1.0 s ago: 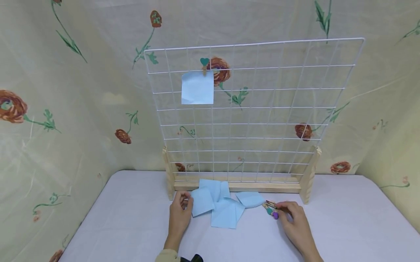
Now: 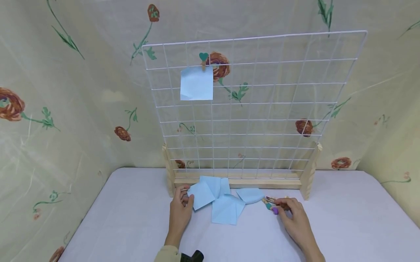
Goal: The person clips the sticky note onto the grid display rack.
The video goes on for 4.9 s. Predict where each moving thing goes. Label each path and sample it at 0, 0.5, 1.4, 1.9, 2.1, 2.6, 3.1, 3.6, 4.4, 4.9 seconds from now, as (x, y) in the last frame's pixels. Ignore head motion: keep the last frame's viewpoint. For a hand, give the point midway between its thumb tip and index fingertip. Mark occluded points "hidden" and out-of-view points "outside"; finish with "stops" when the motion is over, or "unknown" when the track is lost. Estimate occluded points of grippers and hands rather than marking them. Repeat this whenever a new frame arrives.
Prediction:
light blue sticky note: (201, 195) (201, 195) (201, 195) (201, 194) (203, 193) (203, 193) (205, 194) (207, 194) (213, 188) (216, 180)
wooden clip with dark green heart: hidden (282, 204) (286, 204) (287, 203) (288, 203) (291, 203) (294, 203) (284, 201) stops
left hand: (201, 187) (201, 187) (201, 187) (202, 187) (203, 187) (202, 186) (207, 188) (207, 187) (212, 180) (215, 173)
right hand: (280, 200) (284, 197) (287, 194) (286, 193) (288, 194) (291, 194) (290, 194) (285, 196) (287, 195) (288, 196)

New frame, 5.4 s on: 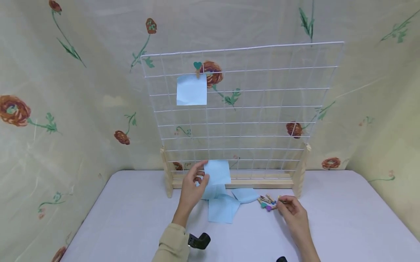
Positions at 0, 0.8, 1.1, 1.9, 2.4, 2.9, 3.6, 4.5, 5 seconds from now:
light blue sticky note: (217, 172) (219, 162) (219, 156) (220, 152) (222, 148) (222, 144) (229, 134) (229, 127) (228, 119)
wooden clip with dark green heart: (280, 202) (272, 203) (268, 203) (265, 181) (264, 170) (266, 163) (266, 152) (264, 141) (262, 135)
left hand: (217, 166) (219, 155) (219, 149) (221, 145) (222, 141) (222, 137) (229, 129) (230, 121) (226, 115)
right hand: (282, 196) (275, 197) (271, 196) (270, 178) (268, 167) (270, 160) (269, 151) (268, 140) (267, 134)

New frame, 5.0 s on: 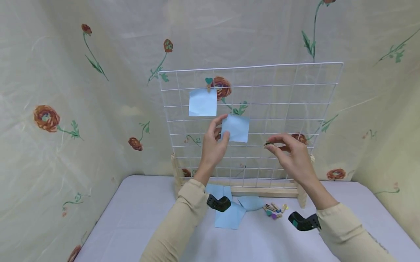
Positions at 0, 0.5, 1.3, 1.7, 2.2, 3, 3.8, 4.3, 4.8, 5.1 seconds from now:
light blue sticky note: (236, 129) (237, 127) (237, 119) (237, 117) (236, 113) (236, 108) (238, 106) (237, 102) stops
wooden clip with dark green heart: (267, 144) (267, 135) (265, 124) (264, 120) (263, 114) (262, 107) (263, 101) (257, 96) (253, 88) (250, 85)
left hand: (234, 124) (235, 122) (235, 116) (234, 114) (233, 110) (234, 106) (236, 103) (235, 101) stops
right hand: (272, 144) (271, 135) (270, 124) (271, 120) (269, 113) (269, 108) (269, 101) (264, 96) (259, 89) (257, 86)

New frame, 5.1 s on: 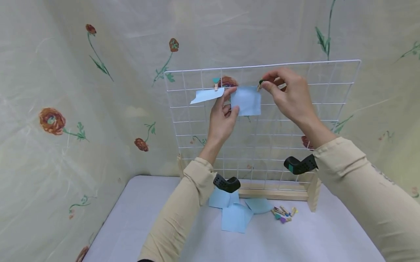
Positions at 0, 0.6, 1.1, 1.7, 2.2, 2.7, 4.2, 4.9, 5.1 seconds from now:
wooden clip with dark green heart: (260, 85) (254, 83) (252, 83) (249, 82) stops
left hand: (243, 100) (243, 100) (243, 100) (243, 100) (243, 100) (243, 100) (243, 105) (242, 108) (241, 110)
right hand: (267, 86) (261, 83) (259, 83) (256, 82) (254, 84) (253, 85) (260, 85) (269, 102) (269, 108)

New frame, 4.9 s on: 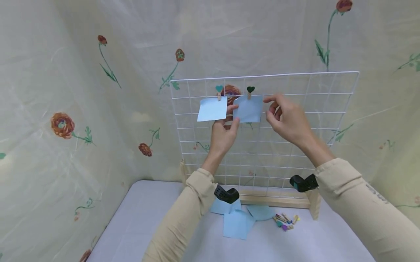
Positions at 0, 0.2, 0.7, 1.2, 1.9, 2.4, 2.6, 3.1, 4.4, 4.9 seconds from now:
left hand: (245, 114) (243, 117) (240, 123) (239, 129) (235, 135) (235, 141) (234, 143) (232, 150) (224, 185) (225, 199)
right hand: (271, 109) (271, 116) (271, 125) (272, 134) (275, 144) (276, 150) (276, 153) (283, 162) (293, 198) (301, 210)

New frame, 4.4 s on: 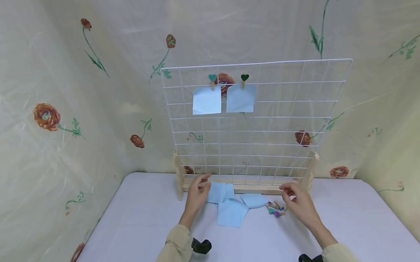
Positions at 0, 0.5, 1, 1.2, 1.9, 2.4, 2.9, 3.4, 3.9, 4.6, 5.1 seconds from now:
left hand: (218, 176) (219, 190) (222, 195) (222, 195) (229, 199) (234, 204) (233, 204) (233, 205) (233, 206) (231, 204) (228, 204)
right hand: (285, 186) (292, 197) (296, 205) (293, 204) (291, 204) stops

